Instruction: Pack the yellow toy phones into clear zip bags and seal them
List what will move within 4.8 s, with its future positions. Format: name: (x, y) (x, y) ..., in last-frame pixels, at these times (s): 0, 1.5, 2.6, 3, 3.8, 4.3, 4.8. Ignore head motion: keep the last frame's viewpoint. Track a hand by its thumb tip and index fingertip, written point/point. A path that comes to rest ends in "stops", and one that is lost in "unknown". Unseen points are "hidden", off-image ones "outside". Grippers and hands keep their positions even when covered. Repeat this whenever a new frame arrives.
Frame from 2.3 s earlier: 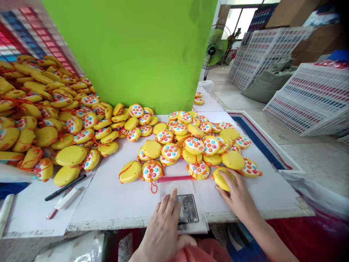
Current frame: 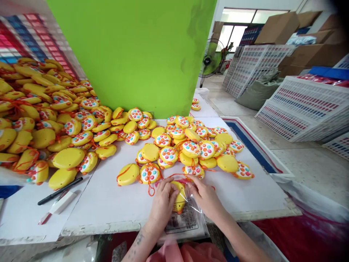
yellow toy phone: (178, 196) (178, 208) (179, 208) (180, 209) (181, 211) (181, 213) (185, 211)
clear plastic bag with printed label: (181, 204) (178, 203) (179, 204) (179, 206) (181, 208) (181, 211) (184, 207)
pink peel-off strip: (177, 176) (171, 180) (169, 182) (169, 183) (166, 184) (158, 186) (168, 184)
right hand: (191, 184)/(187, 175) (177, 184)/(180, 190) (180, 175)/(180, 174) (180, 177)/(180, 179) (186, 189)/(174, 194) (169, 185)/(159, 181) (183, 180)/(177, 179)

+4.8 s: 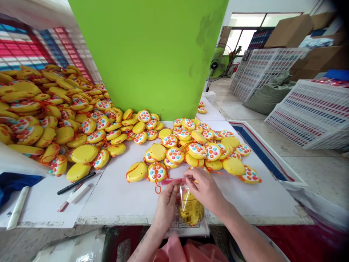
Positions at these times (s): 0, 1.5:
pink peel-off strip: (174, 181) (243, 197)
right hand: (188, 178)/(183, 177) (201, 187)/(198, 184)

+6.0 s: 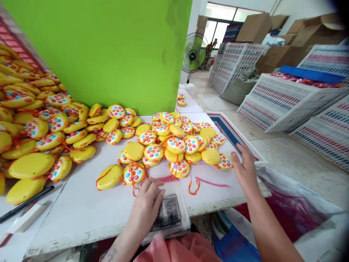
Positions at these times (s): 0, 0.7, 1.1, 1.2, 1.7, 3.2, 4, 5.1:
yellow toy phone: (224, 162) (225, 178) (237, 177) (241, 177) (187, 191) (163, 183) (161, 185) (164, 213)
clear plastic bag with printed label: (168, 208) (168, 208) (168, 208) (168, 208) (168, 208) (166, 211) (167, 221) (165, 209)
pink peel-off strip: (165, 179) (165, 179) (165, 179) (165, 179) (165, 179) (144, 184) hidden (157, 181)
left hand: (161, 189)/(163, 185) (162, 190)/(162, 192) (163, 189)/(161, 190) (163, 189)/(161, 191) (165, 193)/(158, 175) (162, 193)/(164, 192) (161, 199)/(163, 199) (153, 188)/(149, 179)
right hand: (232, 156)/(235, 147) (222, 185)/(224, 169) (250, 174)/(239, 167) (254, 174)/(240, 167) (192, 195)/(186, 181) (166, 179)/(161, 171) (165, 179)/(158, 173) (178, 179)/(174, 175)

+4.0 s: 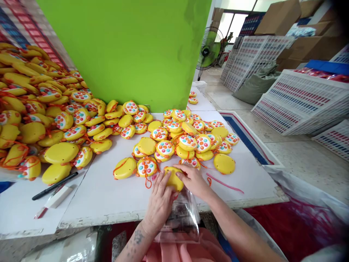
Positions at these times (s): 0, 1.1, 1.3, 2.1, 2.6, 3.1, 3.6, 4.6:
yellow toy phone: (174, 179) (177, 205) (178, 208) (182, 196) (180, 195) (178, 191) (183, 187) hidden
clear plastic bag with printed label: (179, 213) (177, 201) (177, 203) (181, 197) (179, 195) (177, 193) (181, 192) hidden
pink peel-off strip: hidden (171, 174) (169, 174) (160, 173) (241, 192) (249, 192) stops
left hand: (173, 192)/(175, 192) (166, 180)/(162, 172) (171, 180)/(170, 184) (177, 178)/(181, 178) (171, 175)/(173, 176) (169, 174)/(171, 173) (163, 171)/(162, 181) (172, 183)/(171, 180)
right hand: (177, 174)/(170, 167) (191, 174)/(186, 170) (189, 175)/(184, 168) (174, 171)/(167, 168) (250, 181)/(244, 174) (191, 176)/(187, 175) (201, 167)/(195, 170) (219, 170)/(231, 157)

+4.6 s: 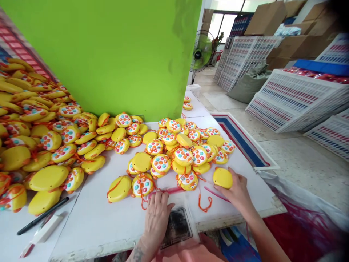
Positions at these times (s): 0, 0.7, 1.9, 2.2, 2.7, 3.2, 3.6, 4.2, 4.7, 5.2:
yellow toy phone: (222, 178) (218, 189) (198, 185) (202, 186) (230, 182) stops
stack of clear plastic bags: (177, 224) (177, 224) (177, 224) (175, 226) (174, 224) (159, 209) (154, 209) (161, 207) (171, 216) (172, 217)
left hand: (170, 201)/(168, 197) (171, 200)/(169, 201) (172, 204)/(172, 198) (171, 199)/(169, 200) (180, 252)/(183, 229) (146, 211)/(149, 206) (148, 215)/(153, 205) (151, 223)/(156, 212) (169, 238)/(174, 224) (158, 227)/(162, 223)
right hand: (217, 183)/(228, 168) (225, 185)/(214, 168) (201, 187)/(202, 170) (206, 188)/(207, 171) (231, 182)/(236, 174) (185, 229)/(180, 233) (175, 211)/(170, 204) (178, 208)/(180, 201) (186, 204)/(181, 200) (195, 194)/(181, 197)

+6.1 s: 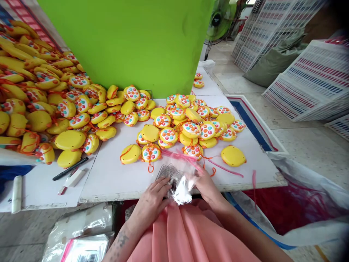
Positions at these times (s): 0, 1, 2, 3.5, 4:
stack of clear plastic bags: (177, 180) (176, 179) (177, 178) (174, 179) (176, 165)
left hand: (170, 196)/(172, 187) (163, 187)/(168, 180) (158, 180)/(160, 172) (164, 187)/(168, 186) (156, 185)/(142, 162)

